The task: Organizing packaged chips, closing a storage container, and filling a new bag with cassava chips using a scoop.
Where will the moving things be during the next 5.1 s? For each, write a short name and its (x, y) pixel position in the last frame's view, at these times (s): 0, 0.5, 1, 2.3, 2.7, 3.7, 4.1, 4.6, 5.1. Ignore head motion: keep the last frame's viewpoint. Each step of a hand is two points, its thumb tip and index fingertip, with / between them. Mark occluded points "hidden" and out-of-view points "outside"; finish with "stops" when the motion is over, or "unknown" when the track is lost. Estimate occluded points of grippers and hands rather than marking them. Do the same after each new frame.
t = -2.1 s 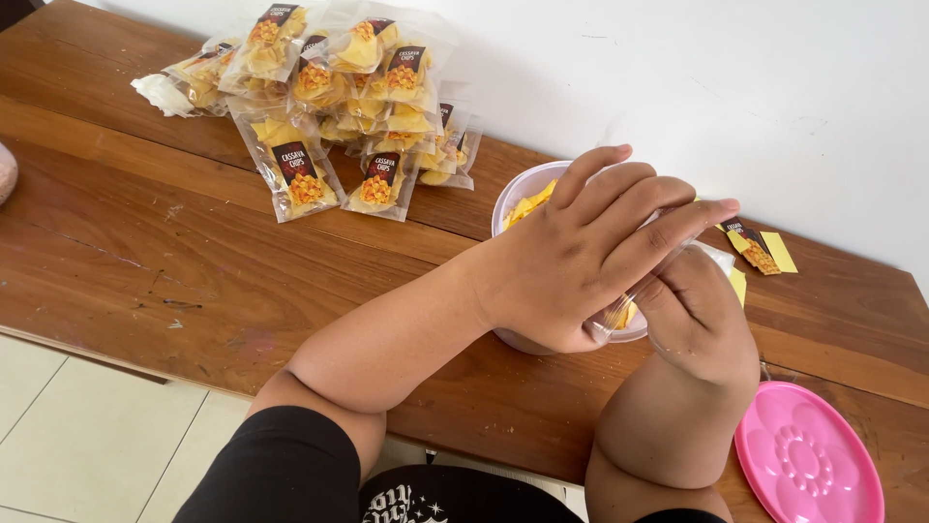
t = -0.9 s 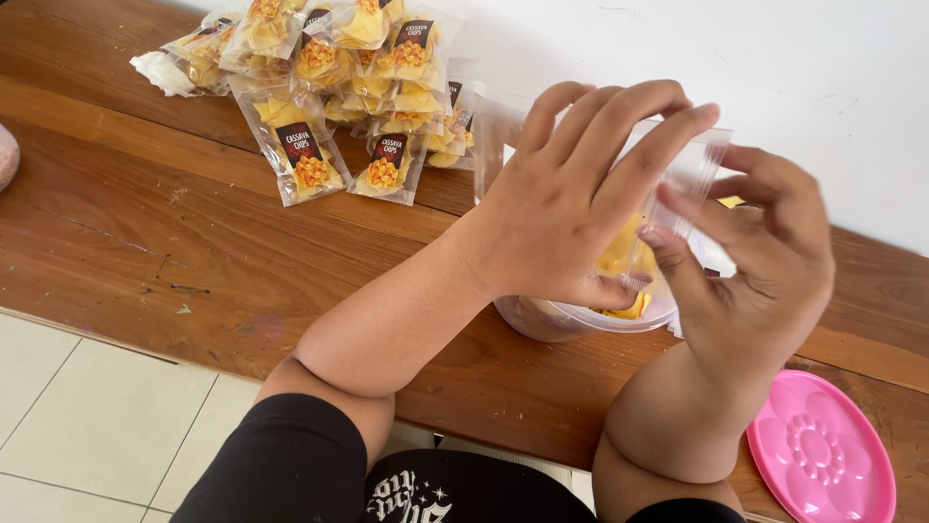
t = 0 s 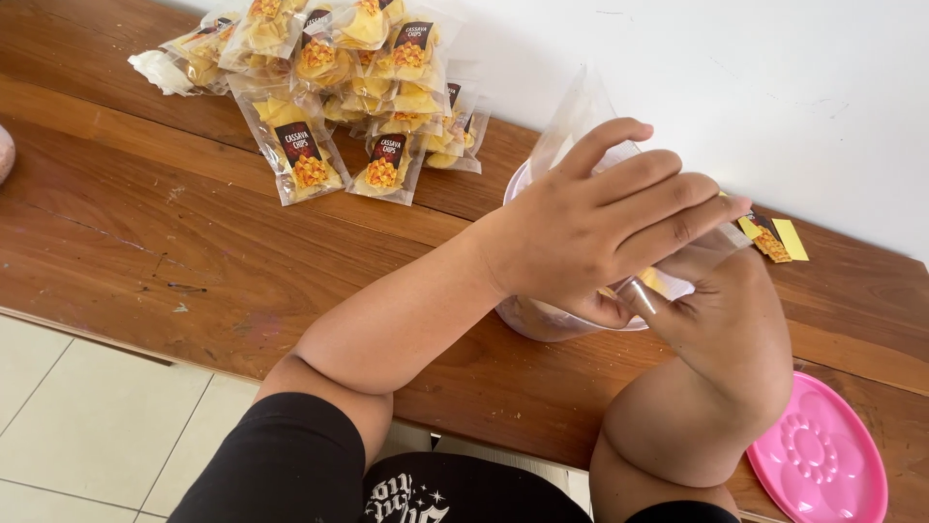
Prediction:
clear plastic zip pouch: (646, 240) (678, 230) (675, 233) (644, 220) (638, 160) (644, 165) (655, 203) (647, 169) (627, 135)
long yellow cassava chips: hidden hidden hidden hidden hidden (780, 178) (714, 200) hidden hidden
left hand: (667, 309)/(735, 194) (599, 236)/(676, 137) (580, 247)/(644, 129) (687, 232)/(704, 140) (689, 246)/(637, 70) (673, 216)/(669, 130) (672, 265)/(686, 160) (672, 214)/(664, 152) (658, 172)/(651, 124)
right hand: (630, 275)/(620, 278) (679, 286)/(709, 198) (697, 301)/(723, 206) (717, 208)/(725, 205) (607, 305)/(607, 226) (806, 169)/(844, 174) (728, 183)/(728, 206) (771, 199)/(771, 192) (587, 295)/(580, 241)

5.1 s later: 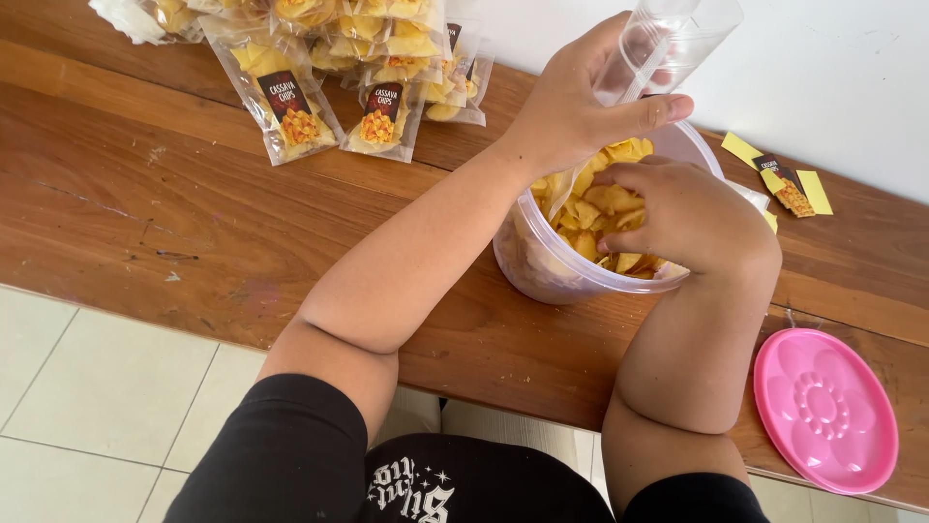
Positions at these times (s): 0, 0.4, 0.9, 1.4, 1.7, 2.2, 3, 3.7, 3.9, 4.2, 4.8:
clear plastic zip pouch: (649, 65) (651, 60) (679, 100) (677, 150) (673, 149) (672, 147) (675, 156) (643, 86) (681, 155) (698, 206) (692, 208)
handful of cassava chips: hidden hidden (760, 137) (888, 126) (806, 123) (813, 121) (830, 118) hidden hidden hidden hidden
left hand: (685, 108)/(677, 52) (683, 110)/(672, 62) (693, 168)/(706, 100) (679, 215)/(684, 151) (681, 217)/(687, 153) (679, 212)/(681, 154) (671, 230)/(694, 156) (665, 153)/(690, 37) (657, 229)/(749, 86) (686, 277)/(785, 122) (680, 257)/(781, 130)
right hand: (597, 251)/(590, 194) (615, 235)/(587, 217) (723, 127)/(742, 113) (904, 113)/outside (774, 97)/(821, 93) (780, 99)/(811, 96) (790, 78)/(812, 100) (668, 161)/(708, 115) (747, 288)/(740, 153) (656, 337)/(681, 187) (629, 347)/(659, 194)

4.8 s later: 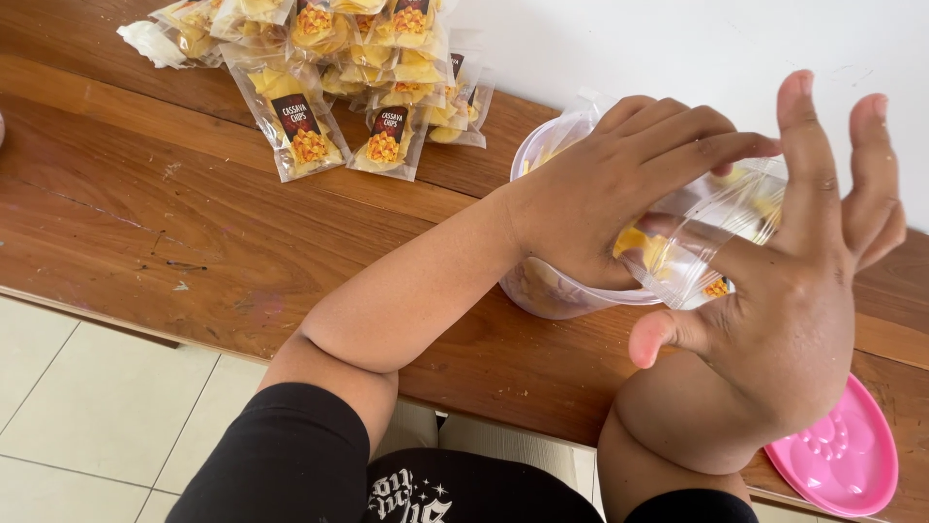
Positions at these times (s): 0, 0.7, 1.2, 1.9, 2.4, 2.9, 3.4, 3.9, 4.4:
clear plastic zip pouch: (690, 225) (680, 237) (636, 100) (628, 101) (666, 178) (675, 218) (668, 246) (641, 242) (647, 143)
few yellow cassava chips: hidden hidden hidden (651, 177) (793, 146) (709, 216) hidden hidden hidden
left hand: (680, 272)/(769, 155) (672, 273)/(760, 172) (661, 149)/(652, 34) (621, 151)/(669, 41) (686, 249)/(729, 138) (672, 292)/(742, 191) (662, 317)/(732, 237) (623, 286)/(689, 241) (653, 205)/(711, 94)
right hand: (633, 355)/(658, 213) (573, 297)/(687, 193) (643, 185)/(644, 140) (673, 162)/(667, 156) (813, 175)/(832, 191) (731, 231)/(751, 219) (666, 234)/(669, 217) (575, 333)/(607, 246) (759, 231)/(765, 159)

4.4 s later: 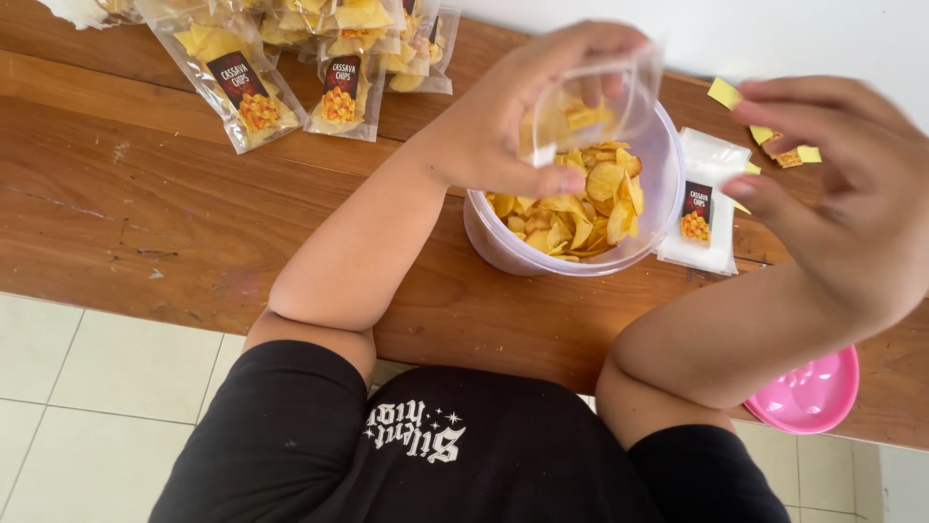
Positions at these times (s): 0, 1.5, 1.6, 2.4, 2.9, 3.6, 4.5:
clear plastic zip pouch: (584, 110) (610, 176) (608, 194) (604, 204) (593, 208) (587, 196) (602, 118)
thin yellow cassava chip: hidden (690, 182) (659, 193) hidden hidden hidden hidden
left hand: (594, 175)/(648, 53) (609, 244)/(676, 125) (601, 254)/(678, 143) (599, 252)/(677, 172) (598, 274)/(658, 180) (610, 247)/(665, 159) (582, 184)/(661, 59)
right hand: (710, 192)/(724, 109) (766, 190)/(746, 208) (700, 208)/(691, 215) (592, 324)/(617, 214) (539, 295)/(595, 181) (560, 290)/(583, 169) (576, 205)/(571, 164)

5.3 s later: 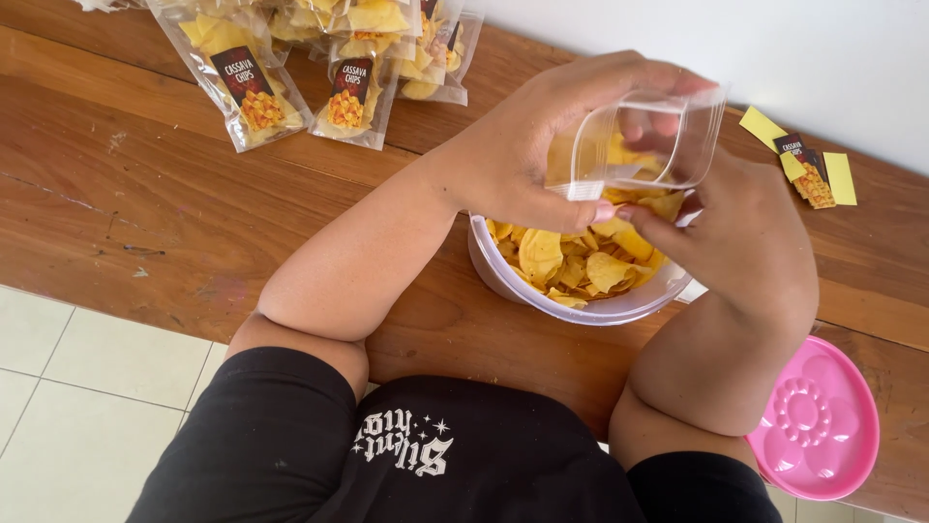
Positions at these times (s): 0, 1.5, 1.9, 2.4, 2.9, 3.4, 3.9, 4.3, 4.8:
clear plastic zip pouch: (627, 145) (657, 177) (656, 172) (661, 188) (666, 182) (658, 206) (666, 201) (669, 201) (662, 154)
handful of cassava chips: hidden (756, 182) (722, 187) (732, 198) (700, 193) hidden hidden hidden hidden
left hand: (621, 202)/(698, 90) (660, 236)/(696, 133) (662, 237)/(704, 135) (660, 248)/(708, 149) (661, 245)/(711, 147) (654, 269)/(720, 157) (647, 260)/(718, 157) (648, 255)/(720, 162) (662, 213)/(718, 119)
right hand: (629, 208)/(633, 147) (718, 160)/(775, 151) (722, 167)/(726, 138) (716, 158)/(758, 149) (847, 215)/(799, 193) (662, 298)/(691, 199) (623, 333)/(651, 201) (629, 341)/(656, 222) (773, 269)/(783, 176)

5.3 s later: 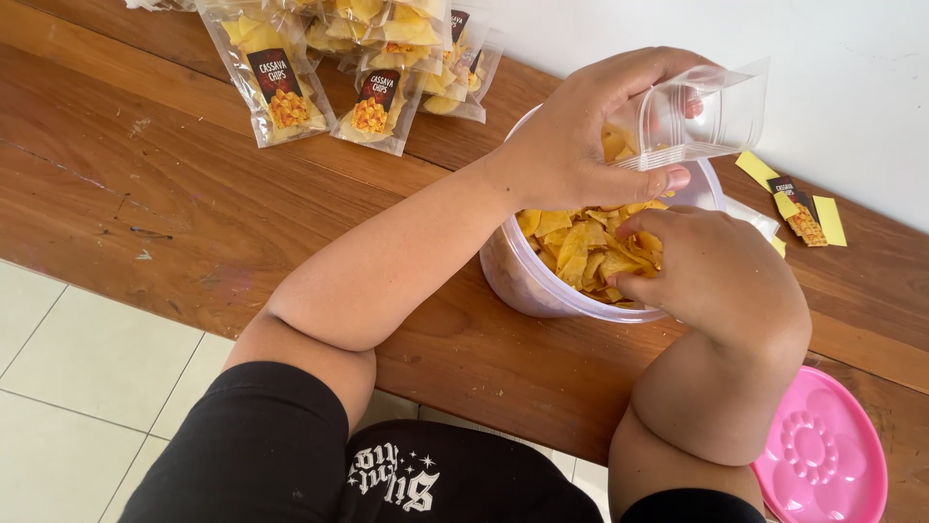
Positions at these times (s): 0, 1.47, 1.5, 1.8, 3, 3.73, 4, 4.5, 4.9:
clear plastic zip pouch: (675, 123) (687, 177) (688, 180) (677, 189) (677, 166) (678, 196) (679, 192) (677, 199) (686, 136)
broad yellow cassava chips: hidden (839, 162) (847, 165) (802, 203) (690, 173) hidden hidden hidden hidden
left hand: (685, 175)/(722, 89) (682, 237)/(734, 146) (679, 243)/(731, 151) (669, 252)/(728, 161) (681, 227)/(726, 138) (665, 253)/(716, 174) (660, 249)/(724, 167) (654, 251)/(715, 185) (674, 197)/(717, 121)
right hand: (618, 277)/(620, 237) (891, 148)/(885, 164) (903, 156)/(886, 174) (812, 168)/(853, 178) (758, 233)/(735, 178) (686, 255)/(667, 246) (672, 247)/(666, 218) (661, 246)/(657, 233) (777, 243)/(803, 192)

